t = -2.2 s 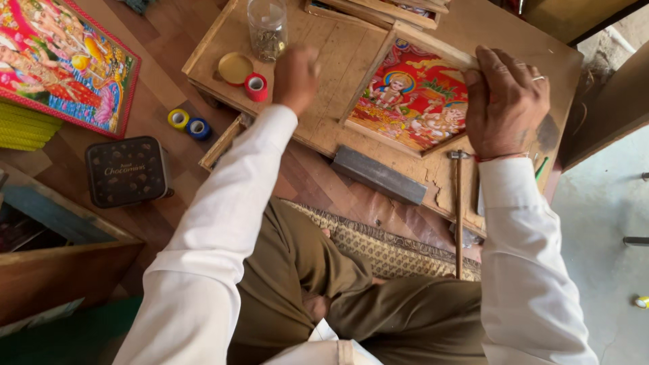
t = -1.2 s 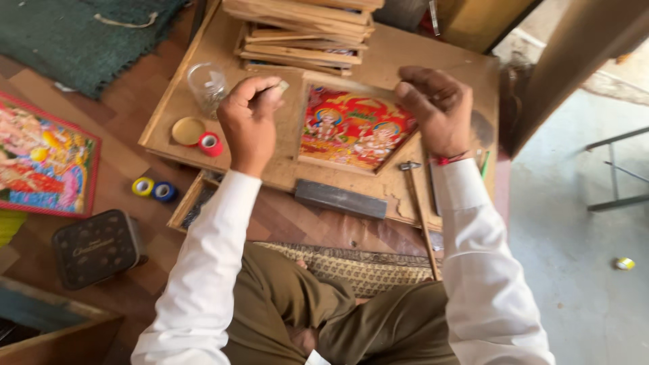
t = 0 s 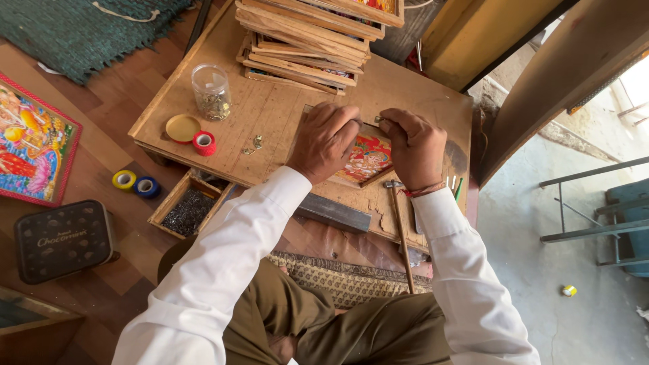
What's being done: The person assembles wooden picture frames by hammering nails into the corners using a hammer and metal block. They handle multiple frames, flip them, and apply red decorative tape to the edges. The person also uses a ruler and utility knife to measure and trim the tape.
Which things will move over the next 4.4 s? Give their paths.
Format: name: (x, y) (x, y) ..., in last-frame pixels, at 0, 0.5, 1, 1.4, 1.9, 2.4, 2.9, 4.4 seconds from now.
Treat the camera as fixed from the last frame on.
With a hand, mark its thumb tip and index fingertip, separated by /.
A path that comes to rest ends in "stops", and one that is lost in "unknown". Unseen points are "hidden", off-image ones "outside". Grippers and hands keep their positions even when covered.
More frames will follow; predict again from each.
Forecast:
wooden frame with red deity picture: (360, 152) (358, 151) (363, 148) (362, 145) (362, 148) (360, 148) (361, 148) (336, 168)
small brass hanger hook: (379, 121) (368, 119) (369, 105) (369, 102) hidden hidden hidden (321, 216)
left hand: (350, 133)/(352, 131) (356, 126)/(355, 123) (355, 110)/(360, 108) (354, 105)/(360, 103) (355, 106)/(360, 102) (354, 105)/(361, 103) (351, 97)/(364, 95) (313, 207)/(316, 205)
right hand: (386, 122)/(386, 113) (385, 119)/(380, 118) (382, 101)/(375, 100) (384, 99)/(376, 97) (385, 100)/(375, 99) (386, 99)/(377, 98) (412, 127)/(405, 110) (332, 217)/(328, 219)

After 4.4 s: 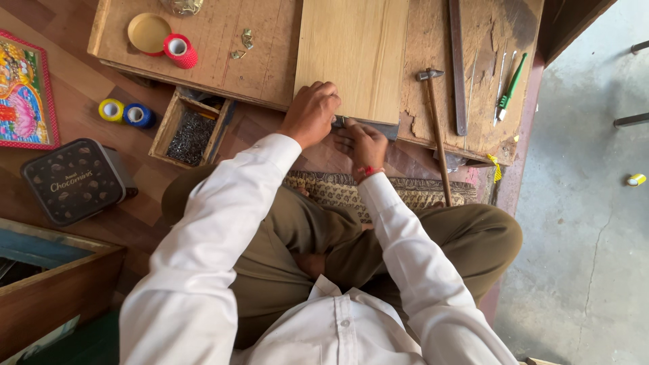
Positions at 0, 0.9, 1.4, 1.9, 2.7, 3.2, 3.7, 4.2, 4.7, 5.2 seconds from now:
small wooden-handled hammer: (438, 132) (434, 129) (375, 188) (389, 182) (387, 177) (387, 177) (383, 180) (382, 172) stops
left hand: (331, 111)/(334, 108) (196, 144)/(201, 140) (178, 118)/(180, 113) (338, 93)/(340, 94) (343, 108)/(343, 106) (343, 108)/(343, 106) (343, 107)/(343, 107) (345, 108)/(342, 107) (345, 102)/(345, 101) (345, 108)/(344, 108)
right hand: (355, 121)/(350, 123) (428, 155)/(432, 149) (368, 205)/(375, 198) (381, 193)/(395, 184) (352, 119)/(346, 124) (348, 120)/(340, 123) (365, 187)/(380, 182) (374, 203)/(372, 194) stops

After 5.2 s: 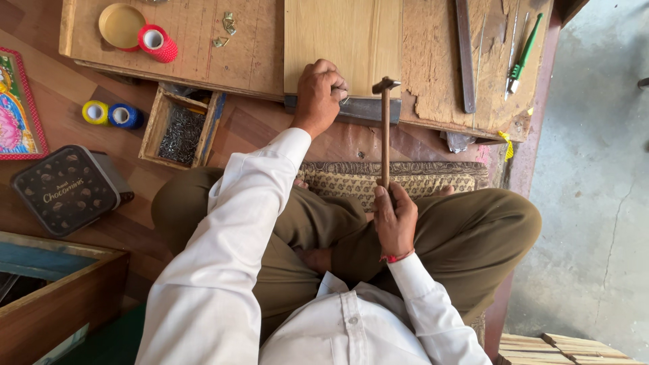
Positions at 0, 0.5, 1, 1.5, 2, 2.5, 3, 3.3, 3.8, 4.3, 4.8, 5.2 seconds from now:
wooden frame with red deity picture: (343, 44) (343, 44) (343, 44) (343, 44) (343, 44) (343, 44) (343, 44) (345, 27) outside (406, 11) (366, 10) (359, 5)
small wooden-handled hammer: (385, 157) (371, 151) (384, 139) (373, 149) (390, 130) (375, 150) (422, 144) (426, 121) (437, 145) stops
left hand: (343, 90)/(342, 90) (344, 91)/(342, 92) (343, 91)/(341, 92) (326, 85)/(328, 87) (328, 85)/(329, 84) (327, 85)/(329, 86) (335, 98)/(335, 83) (340, 102)/(341, 93) (365, 24)/(371, 22) outside outside outside
right hand: (380, 189)/(375, 183) (375, 189)/(381, 175) (381, 189)/(388, 175) (384, 184)/(390, 172) (390, 186)/(398, 173) (384, 186)/(387, 177) (419, 168)/(405, 167) (421, 123)/(429, 116) (437, 76)/(447, 59) (421, 51)/(415, 56) outside outside

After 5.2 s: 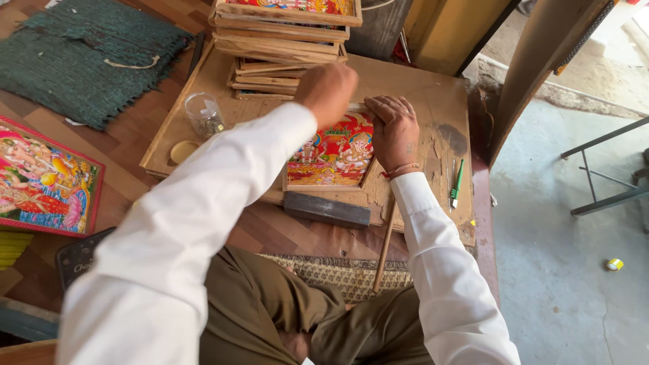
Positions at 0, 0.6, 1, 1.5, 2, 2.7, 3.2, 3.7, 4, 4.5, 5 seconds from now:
wooden frame with red deity picture: (330, 150) (332, 154) (332, 152) (332, 152) (332, 152) (330, 147) (334, 146) (352, 41) outside hidden hidden
small wooden-handled hammer: (387, 233) (387, 233) (387, 233) (387, 233) (387, 233) (387, 233) (387, 233) (386, 231) (386, 233) (387, 224) (395, 195)
left hand: (341, 88)/(339, 90) (346, 95)/(342, 100) (346, 99)/(341, 101) (344, 99)/(340, 100) (350, 97)/(345, 101) (336, 90)/(338, 92) (300, 111)/(303, 102) (265, 18)/(265, 20) outside (269, 93)/(258, 79) (312, 208)/(311, 192)
right hand: (373, 112)/(367, 100) (369, 110)/(367, 100) (367, 109)/(366, 100) (369, 112)/(367, 101) (368, 112)/(366, 103) (368, 111)/(366, 102) (375, 133)/(385, 109) (402, 196)/(402, 191) (391, 201)/(390, 196) (376, 236)/(393, 232) (392, 220)/(398, 210)

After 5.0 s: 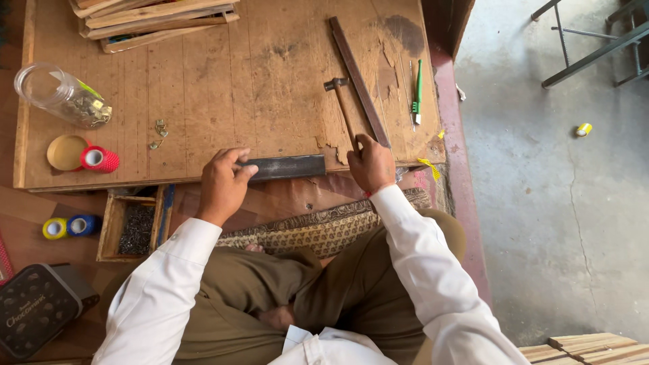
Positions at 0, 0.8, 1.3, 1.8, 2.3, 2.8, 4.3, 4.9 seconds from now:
wooden frame with red deity picture: hidden hidden hidden hidden hidden (182, 55) (193, 227) (193, 227)
small wooden-handled hammer: (347, 124) (354, 85) (354, 94) (355, 108) stops
dark rectangular metal block: (281, 167) (271, 164) (271, 164) (271, 164) (268, 171) (276, 189) (265, 185) (265, 185)
long flat dark metal file: (359, 82) (362, 62) (359, 71) (356, 83) stops
left hand: (255, 167)/(248, 149) (272, 214)/(269, 205) (172, 355)/(149, 350) unknown
right hand: (351, 152)/(356, 138) (355, 106)/(368, 95) (308, 102)/(311, 90) (333, 134)/(337, 123) (287, 181)/(281, 162) (294, 200)/(289, 193) (278, 183)/(278, 171) (271, 196)/(272, 186)

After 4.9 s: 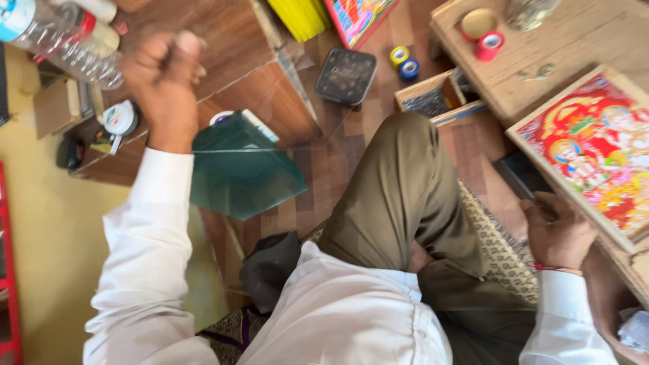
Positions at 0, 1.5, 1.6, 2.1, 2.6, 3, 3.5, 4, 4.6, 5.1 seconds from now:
wooden frame with red deity picture: (593, 157) (617, 158) stops
clear glass pane: (228, 106) (607, 164) (608, 161) (608, 160) (611, 159) stops
left hand: (190, 36)/(197, 51) (508, 153)/(526, 133) (509, 152)/(528, 134) (505, 149)/(519, 135) (504, 147)/(521, 136) (508, 145)/(522, 135) (506, 142)/(521, 136) (512, 152)/(523, 141) (488, 269)/(486, 265) (463, 292)/(462, 282)
right hand: (525, 205)/(538, 202) (644, 249)/outside (630, 250)/outside (606, 255)/(642, 248) (604, 254)/(646, 249) (607, 252)/(646, 250) (612, 245)/(646, 245) (623, 254)/outside (487, 277)/(491, 279) (461, 307)/(470, 329)

